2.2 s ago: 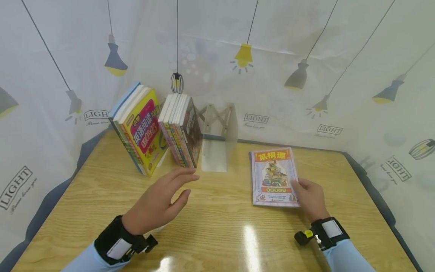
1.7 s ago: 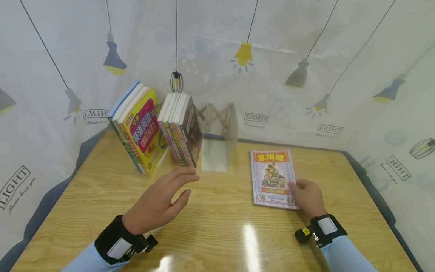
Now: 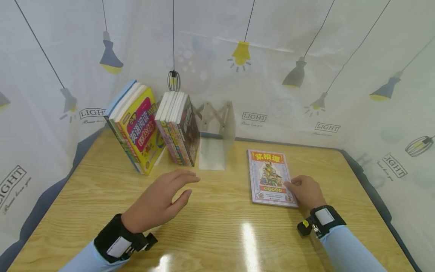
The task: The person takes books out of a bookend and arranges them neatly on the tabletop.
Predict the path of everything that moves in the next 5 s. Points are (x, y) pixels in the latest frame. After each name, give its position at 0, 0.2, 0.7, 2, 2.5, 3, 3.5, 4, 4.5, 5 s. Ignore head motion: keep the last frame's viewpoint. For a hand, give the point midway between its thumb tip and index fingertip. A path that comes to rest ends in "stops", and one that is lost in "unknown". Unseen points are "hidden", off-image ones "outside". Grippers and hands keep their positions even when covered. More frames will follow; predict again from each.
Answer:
right hand: (285, 182) (285, 182) (285, 183) (283, 172) (272, 168) (257, 171) (245, 180) (239, 187) (237, 190) (239, 191)

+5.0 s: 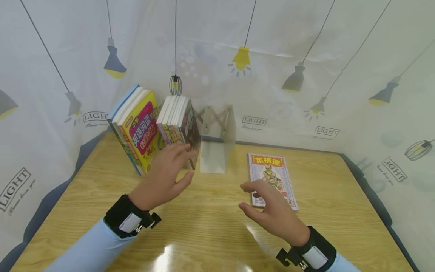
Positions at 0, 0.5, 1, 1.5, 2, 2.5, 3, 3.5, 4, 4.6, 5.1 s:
dark brown Sherlock Holmes comic book: (191, 134) (191, 134) (191, 134) (191, 134) (189, 134) (189, 136) (189, 137) (190, 138) (191, 141) (190, 143) (190, 145)
left hand: (197, 161) (192, 144) (193, 147) (195, 153) (192, 147) (190, 146) (193, 147) (195, 148) (197, 151) (196, 152) (194, 155)

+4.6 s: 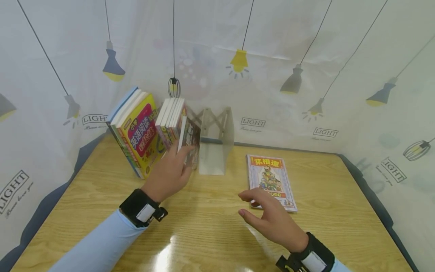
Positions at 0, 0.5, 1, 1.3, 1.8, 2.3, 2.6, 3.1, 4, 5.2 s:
dark brown Sherlock Holmes comic book: (188, 144) (188, 146) (186, 148) (185, 152) (183, 157) (182, 162) (184, 166) (199, 180) (214, 197) (222, 199)
left hand: (194, 154) (193, 157) (188, 160) (186, 162) (181, 168) (175, 177) (176, 180) (187, 188) (198, 202) (197, 195)
right hand: (237, 201) (237, 201) (237, 201) (236, 201) (236, 200) (236, 201) (237, 201) (238, 195) (241, 193) (243, 201)

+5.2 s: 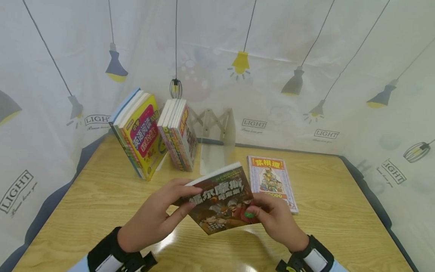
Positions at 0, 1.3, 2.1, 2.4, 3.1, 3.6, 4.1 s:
dark brown Sherlock Holmes comic book: (223, 199) (266, 176) (272, 183) stops
left hand: (199, 195) (195, 190) (192, 190) (193, 191) (196, 192) stops
right hand: (244, 202) (281, 185) (286, 185) (284, 188) stops

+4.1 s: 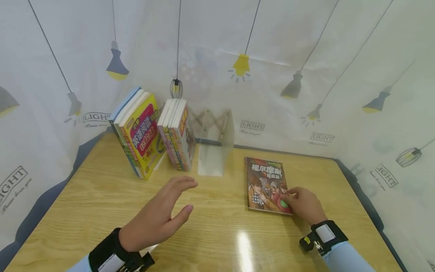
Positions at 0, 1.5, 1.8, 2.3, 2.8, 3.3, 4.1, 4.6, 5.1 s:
right hand: (282, 192) (244, 190) (240, 191) (236, 192) (231, 195) (232, 196) (234, 198) stops

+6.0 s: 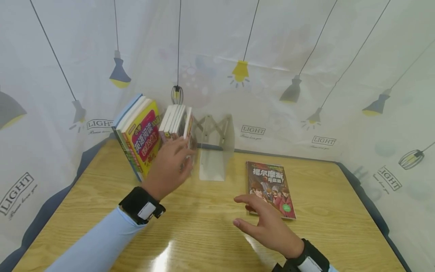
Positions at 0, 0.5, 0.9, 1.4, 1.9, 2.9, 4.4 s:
left hand: (194, 155) (193, 151) (190, 149) (192, 150) (191, 147) (189, 144) (189, 156)

